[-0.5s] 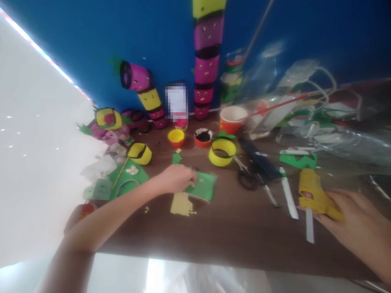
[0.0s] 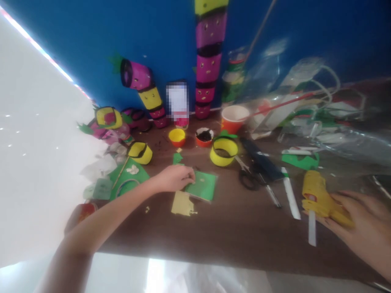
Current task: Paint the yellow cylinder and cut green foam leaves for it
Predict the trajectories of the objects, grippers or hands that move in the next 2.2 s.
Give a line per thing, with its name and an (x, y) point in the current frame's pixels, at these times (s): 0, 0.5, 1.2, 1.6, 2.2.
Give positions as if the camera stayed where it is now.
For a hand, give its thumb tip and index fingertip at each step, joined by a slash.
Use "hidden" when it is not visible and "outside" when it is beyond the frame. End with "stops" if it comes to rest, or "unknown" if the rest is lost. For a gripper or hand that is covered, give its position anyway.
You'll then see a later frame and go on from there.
left hand: (192, 180)/(191, 183) (204, 179)/(200, 177) (219, 199)/(210, 200) (221, 206)/(211, 205) (218, 209)/(212, 208)
right hand: (319, 208)/(325, 199) (290, 207)/(289, 202) (223, 199)/(223, 201) (225, 206)/(225, 207) (224, 208)/(223, 213)

